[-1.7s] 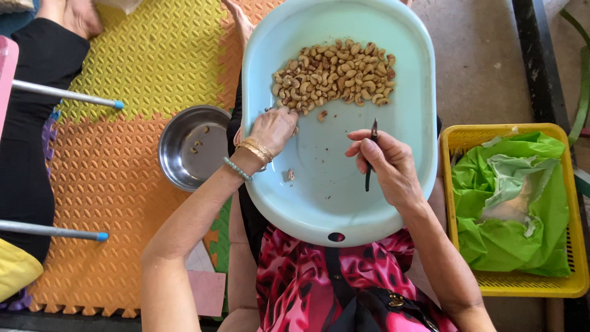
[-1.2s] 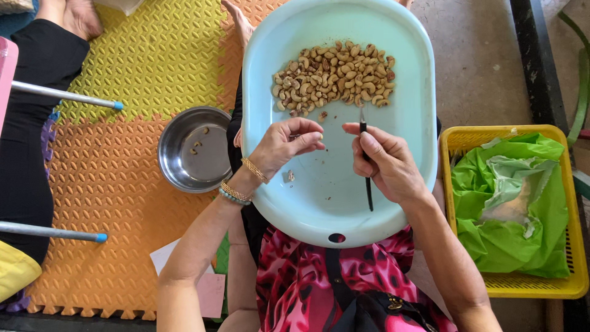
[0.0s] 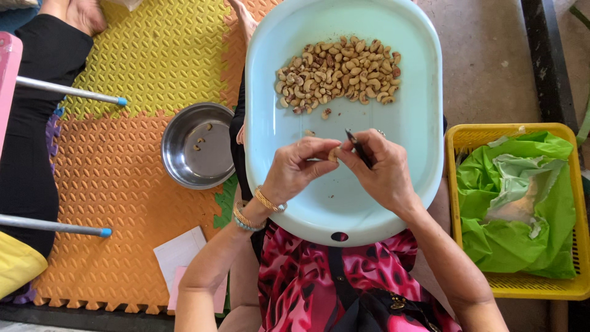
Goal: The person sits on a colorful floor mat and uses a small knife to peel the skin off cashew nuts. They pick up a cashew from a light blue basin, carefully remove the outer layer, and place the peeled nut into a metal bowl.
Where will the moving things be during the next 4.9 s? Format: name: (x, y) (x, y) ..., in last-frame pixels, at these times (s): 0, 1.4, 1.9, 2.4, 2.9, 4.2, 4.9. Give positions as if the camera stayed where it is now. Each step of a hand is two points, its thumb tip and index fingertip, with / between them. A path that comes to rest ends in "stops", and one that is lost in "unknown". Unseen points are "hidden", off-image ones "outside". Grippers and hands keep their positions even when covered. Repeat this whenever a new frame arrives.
small black-handled knife: (362, 153) (366, 166) (365, 166) (369, 166) (370, 166) (369, 166) (360, 170)
cashew nut: (334, 155) (316, 151) (316, 152) (318, 153) (318, 155) (286, 141) (306, 146)
left hand: (335, 166)/(337, 143) (318, 163)/(320, 144) (319, 163)/(320, 144) (319, 166)/(318, 144) (320, 169)/(320, 148) (285, 149)/(286, 131) (310, 157)/(305, 139)
right hand: (343, 150)/(346, 146) (343, 162)/(335, 154) (341, 162)/(333, 156) (342, 163)/(335, 156) (343, 162)/(338, 155) (345, 156)/(337, 148) (337, 163)/(332, 154)

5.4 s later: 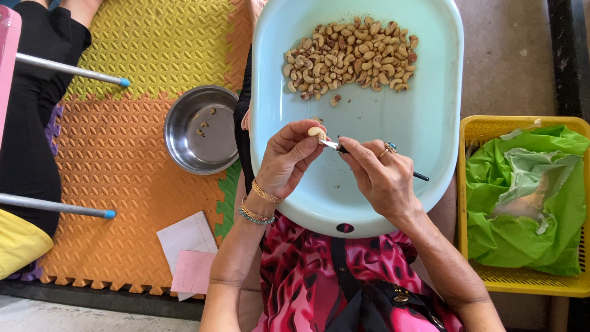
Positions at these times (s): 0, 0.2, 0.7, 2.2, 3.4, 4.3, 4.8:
small black-handled knife: (372, 160) (375, 159) (375, 158) (375, 157) (374, 158) (382, 152) (374, 157)
cashew nut: (317, 133) (319, 134) (321, 131) (322, 132) (321, 136) (323, 150) (318, 136)
left hand: (316, 137)/(317, 125) (315, 140)/(318, 126) (319, 140)/(320, 122) (321, 142)/(321, 123) (320, 147)/(321, 130) (318, 157)/(319, 131) (317, 145)/(318, 126)

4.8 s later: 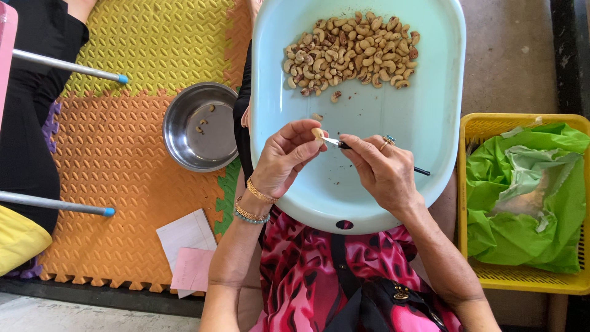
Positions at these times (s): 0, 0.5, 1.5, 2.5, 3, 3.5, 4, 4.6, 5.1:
cashew nut: (318, 134) (319, 136) (226, 108) hidden hidden (202, 179) stops
left hand: (317, 142)/(318, 124) (320, 146)/(316, 128) (222, 110)/(219, 98) (291, 67)/(283, 72) (318, 73)/(312, 71) (332, 138)/(332, 126) (337, 143)/(337, 117) stops
right hand: (349, 148)/(345, 140) (349, 148)/(343, 141) (360, 139)/(354, 132) (357, 141)/(355, 132) (358, 142)/(357, 130) (358, 140)/(352, 132) (352, 143)/(346, 136) (353, 143)/(349, 135) (360, 141)/(356, 132)

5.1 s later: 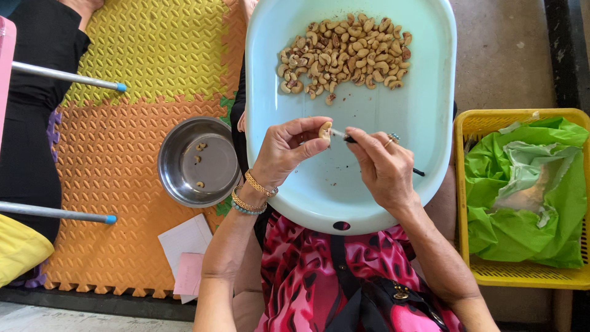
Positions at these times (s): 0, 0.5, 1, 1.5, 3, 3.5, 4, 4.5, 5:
cashew nut: (324, 130) (325, 131) (323, 133) (318, 130) (209, 144) (187, 176) stops
cashew nut: hidden hidden hidden hidden hidden hidden (310, 88) (325, 129) (323, 133)
left hand: (328, 143)/(327, 120) (327, 145)/(327, 123) (325, 144)/(326, 125) (315, 136)/(324, 122) (218, 146)/(206, 140) (298, 99)/(301, 88) (308, 97)/(317, 78) (319, 134)/(327, 116) (320, 143)/(326, 123)
right hand: (355, 142)/(350, 133) (349, 143)/(345, 135) (353, 142)/(347, 135) (359, 141)/(351, 133) (358, 139)/(356, 134) (360, 138)/(357, 132) (358, 138)/(355, 132) (350, 141)/(345, 134) (346, 148)/(342, 142)

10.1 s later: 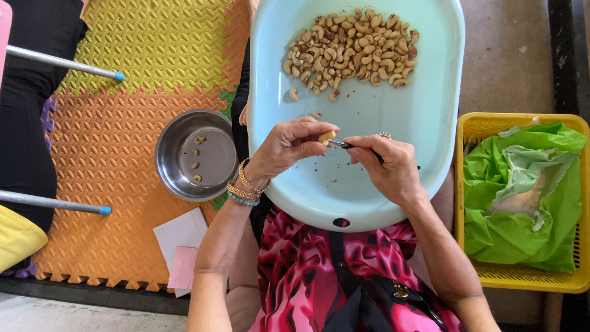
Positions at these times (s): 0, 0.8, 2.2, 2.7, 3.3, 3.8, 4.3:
small black-handled knife: (372, 154) (379, 153) stops
cashew nut: (326, 136) (326, 136) (283, 124) (241, 143) (193, 165) stops
cashew nut: (293, 94) (293, 94) (293, 94) (293, 94) (309, 110) (322, 125) (327, 130)
left hand: (324, 148)/(332, 127) (330, 150)/(330, 128) (274, 122)/(283, 128) (209, 133)/(194, 130) (290, 98)/(294, 99) (325, 136)/(325, 119) (326, 143)/(329, 124)
right hand: (353, 145)/(347, 142) (352, 146)/(351, 140) (365, 141)/(362, 133) (358, 140)/(356, 134) (358, 140)/(356, 134) (353, 138)/(348, 132) (354, 139)/(349, 132)

